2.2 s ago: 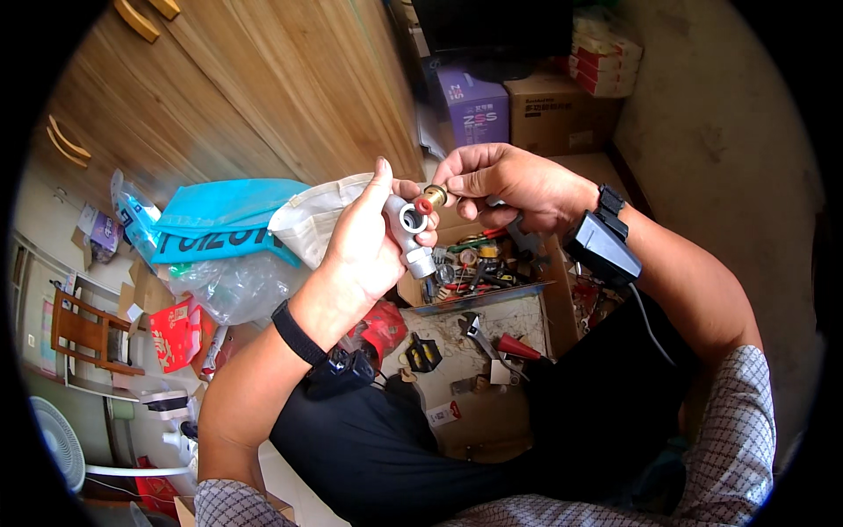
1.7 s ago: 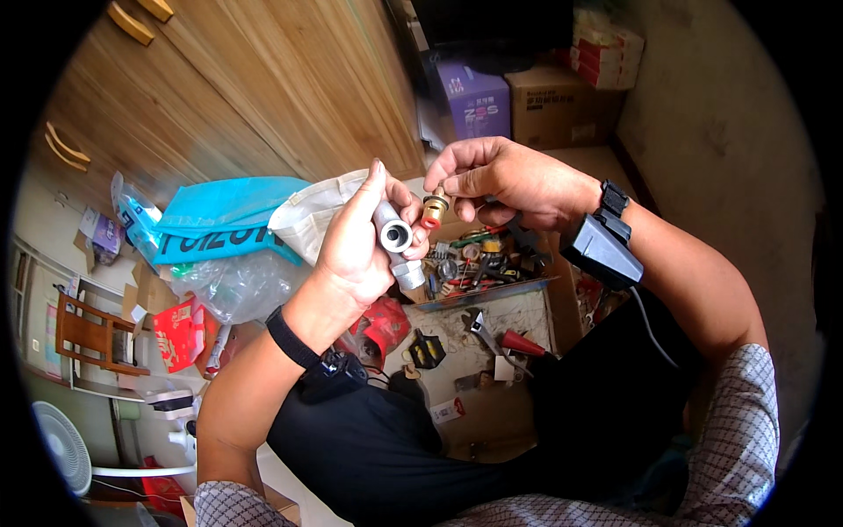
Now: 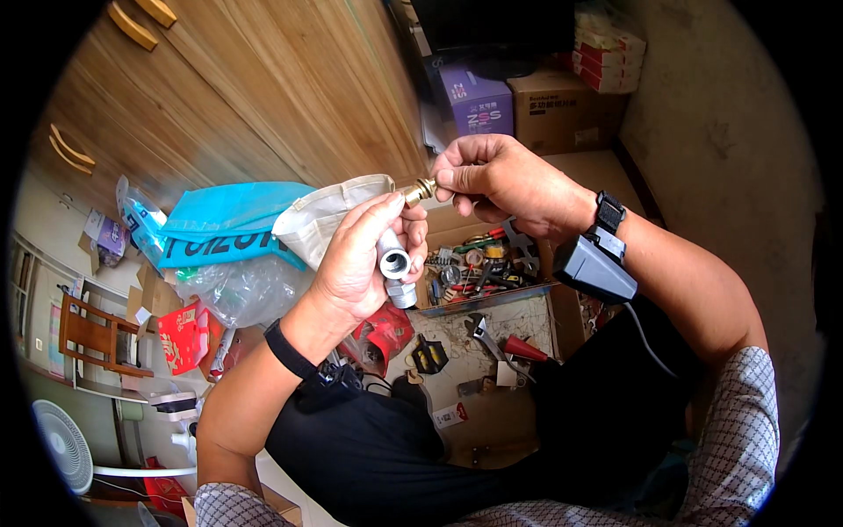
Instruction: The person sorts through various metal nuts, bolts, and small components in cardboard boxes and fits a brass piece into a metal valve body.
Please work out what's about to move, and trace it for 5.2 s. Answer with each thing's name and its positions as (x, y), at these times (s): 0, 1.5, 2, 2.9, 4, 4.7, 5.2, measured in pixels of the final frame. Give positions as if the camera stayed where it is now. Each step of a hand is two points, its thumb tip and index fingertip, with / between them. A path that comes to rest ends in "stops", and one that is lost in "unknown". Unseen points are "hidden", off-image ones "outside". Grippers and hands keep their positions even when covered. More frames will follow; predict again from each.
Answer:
silver metal valve body: (395, 269) (398, 263) (381, 259) stops
brass valve cartridge: (420, 191) (411, 190) (410, 205) (415, 211) stops
left hand: (392, 193)/(418, 213) (377, 185)/(406, 214) (343, 179)/(386, 210) (341, 176)/(396, 210) (350, 176)/(406, 209) (344, 175)/(401, 207) (345, 176)/(397, 207)
right hand: (444, 174)/(442, 183) (432, 178)/(433, 189) (429, 191)/(430, 193) (434, 194)/(431, 199) (435, 209)/(427, 206) (436, 202)/(431, 202) (432, 199)/(432, 202)

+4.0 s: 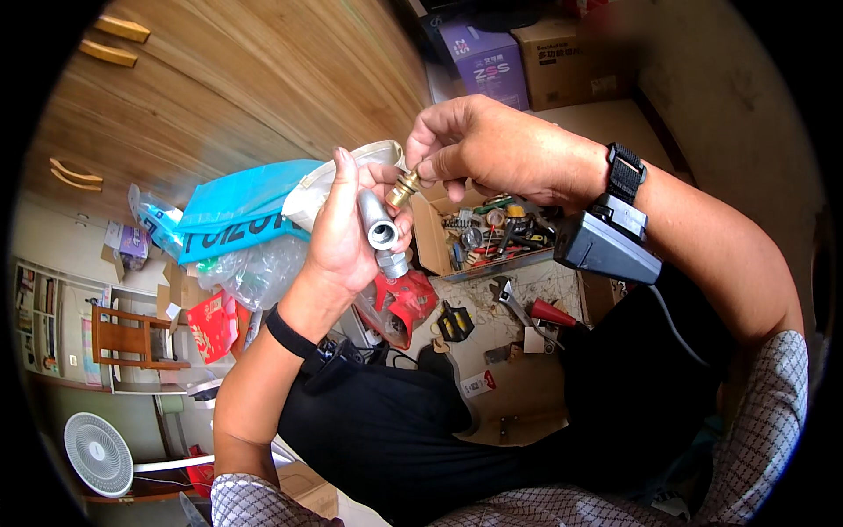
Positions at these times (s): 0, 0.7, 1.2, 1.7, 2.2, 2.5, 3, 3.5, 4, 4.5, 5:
silver metal valve body: (382, 236) (381, 236) (381, 229) (389, 221) (392, 228) (391, 229) (393, 225) (378, 218) (386, 212) stops
brass valve cartridge: (404, 188) (404, 184) (405, 181) (405, 179) (407, 165) (407, 163) (399, 162) (395, 181) (396, 192) stops
left hand: (332, 150)/(398, 176) (324, 150)/(392, 174) (329, 150)/(390, 175) (335, 148)/(393, 168) (378, 156)/(397, 170) (380, 161)/(396, 166) (374, 153)/(388, 166) (342, 150)/(379, 166) (338, 145)/(383, 161) stops
right hand: (425, 173)/(417, 170) (424, 165)/(419, 165) (423, 162)/(423, 166) (420, 158)/(423, 168) (430, 147)/(429, 152) (427, 147)/(429, 153) (420, 144)/(421, 149) (416, 163)/(414, 163) (422, 175)/(420, 172) (421, 183)/(415, 177) (420, 187)/(412, 177)

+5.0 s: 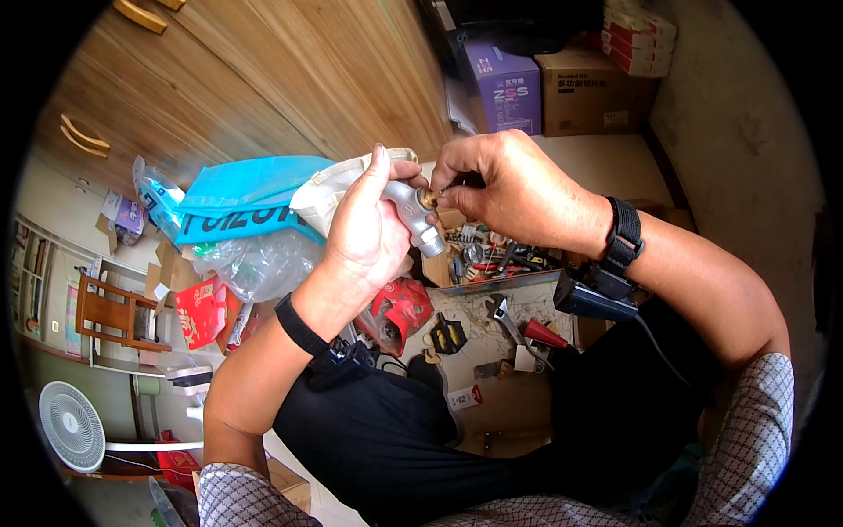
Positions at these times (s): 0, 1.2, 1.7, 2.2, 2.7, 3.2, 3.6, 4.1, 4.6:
silver metal valve body: (415, 215) (405, 211) (403, 216) (418, 221) (415, 222) (411, 233) (442, 272) (423, 253) (411, 237)
brass valve cartridge: (429, 199) (430, 178) (431, 182) (443, 185) (444, 187) (449, 173) (452, 169) (451, 179) (443, 197)
left hand: (375, 149)/(416, 168) (381, 163)/(403, 155) (379, 160)/(407, 160) (393, 159)/(422, 159) (392, 161)/(420, 161) (402, 179)/(423, 180) (451, 223)/(468, 232) (426, 192)/(448, 200) (403, 181)/(427, 183)
right hand: (449, 196)/(443, 186) (455, 166)/(455, 167) (453, 167)/(451, 172) (457, 165)/(445, 179) (455, 162)/(444, 179) (462, 151)/(451, 167) (470, 149)/(460, 163) (467, 153)/(457, 166) (457, 169)/(450, 183)

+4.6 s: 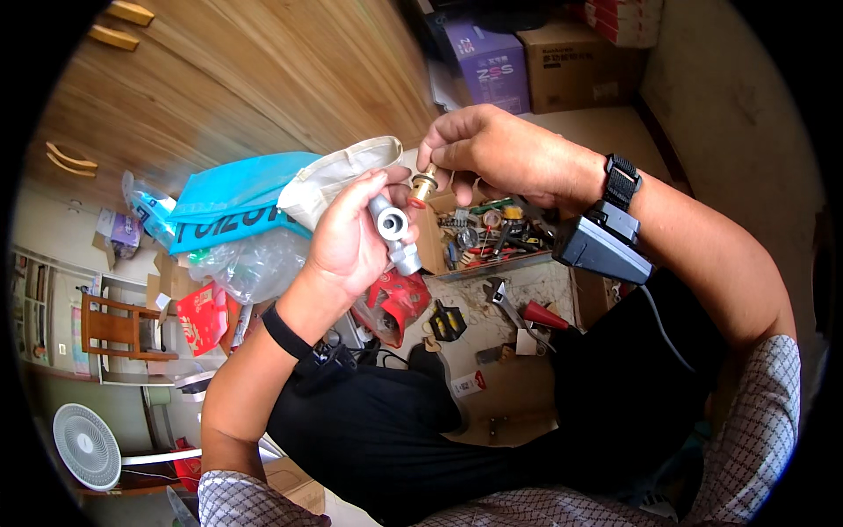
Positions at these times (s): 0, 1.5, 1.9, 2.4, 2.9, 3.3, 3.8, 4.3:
silver metal valve body: (394, 231) (336, 189) (305, 252) (288, 275) (317, 253) (330, 252) (344, 238) (354, 237)
brass valve cartridge: (423, 187) (355, 241) (344, 291) (326, 257) (330, 220) (346, 224) (351, 220) (363, 221)
left hand: (381, 173)/(406, 172) (320, 182)/(355, 177) (285, 261)/(302, 231) (271, 282)/(281, 257) (315, 263)/(307, 232) (348, 263)/(339, 235) (362, 252)/(351, 226) (373, 245)/(365, 224)
right hand: (435, 156)/(430, 171) (354, 207)/(363, 229) (347, 261)/(349, 276) (346, 237)/(340, 243) (355, 202)/(346, 206) (363, 200)/(355, 205) (371, 210)/(363, 200) (376, 215)/(379, 201)

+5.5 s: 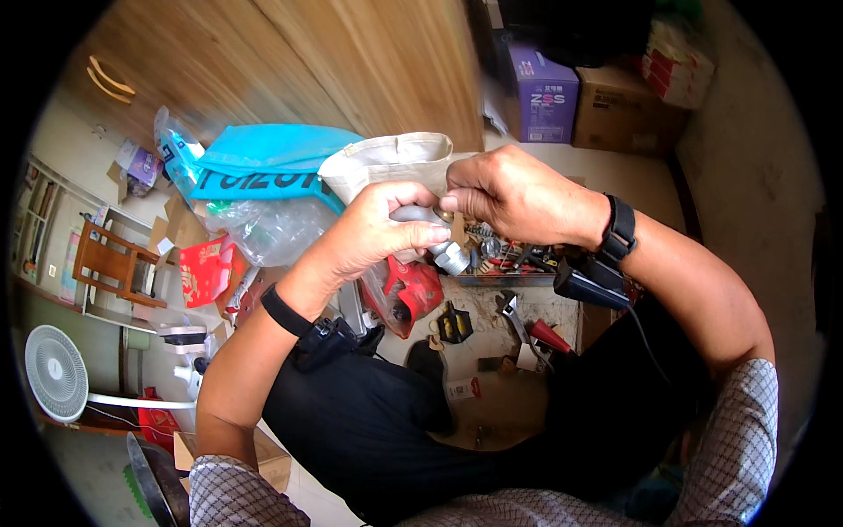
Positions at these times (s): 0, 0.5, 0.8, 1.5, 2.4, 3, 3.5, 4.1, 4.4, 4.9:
silver metal valve body: (432, 229) (437, 240) (441, 236) (449, 225) (444, 217) (442, 214) (440, 211) (444, 194) (449, 189) (435, 190)
brass valve cartridge: (445, 212) (441, 207) (446, 200) hidden (447, 188) (450, 193) (451, 195) (451, 182) (451, 176) (452, 166)
left hand: (443, 231)/(443, 215) (442, 212)/(448, 209) (440, 203)/(446, 208) (443, 193)/(457, 201) (450, 206)/(448, 194) (452, 218)/(445, 196) (452, 221)/(439, 203) (460, 205)/(449, 179) (460, 196)/(454, 172) (417, 161)/(437, 153)
right hand: (452, 208)/(461, 200) (452, 193)/(461, 203) (453, 186)/(457, 197) (455, 184)/(459, 195) (458, 177)/(453, 185) (455, 200)/(453, 187) (458, 202)/(461, 189) (463, 187)/(453, 184) (467, 177)/(456, 175) (462, 159)/(459, 169)

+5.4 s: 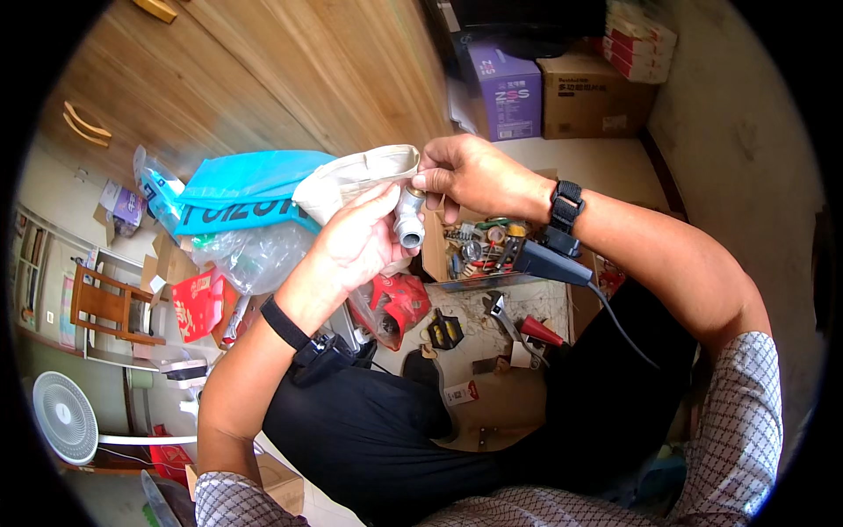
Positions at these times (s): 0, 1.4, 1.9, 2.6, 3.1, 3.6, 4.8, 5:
brass valve cartridge: (414, 190) (424, 200) stops
left hand: (392, 183)/(417, 183) (408, 198)/(433, 210) (409, 198)/(432, 212) (409, 196)/(431, 209) (407, 196)/(431, 213) (411, 194)/(427, 206) stops

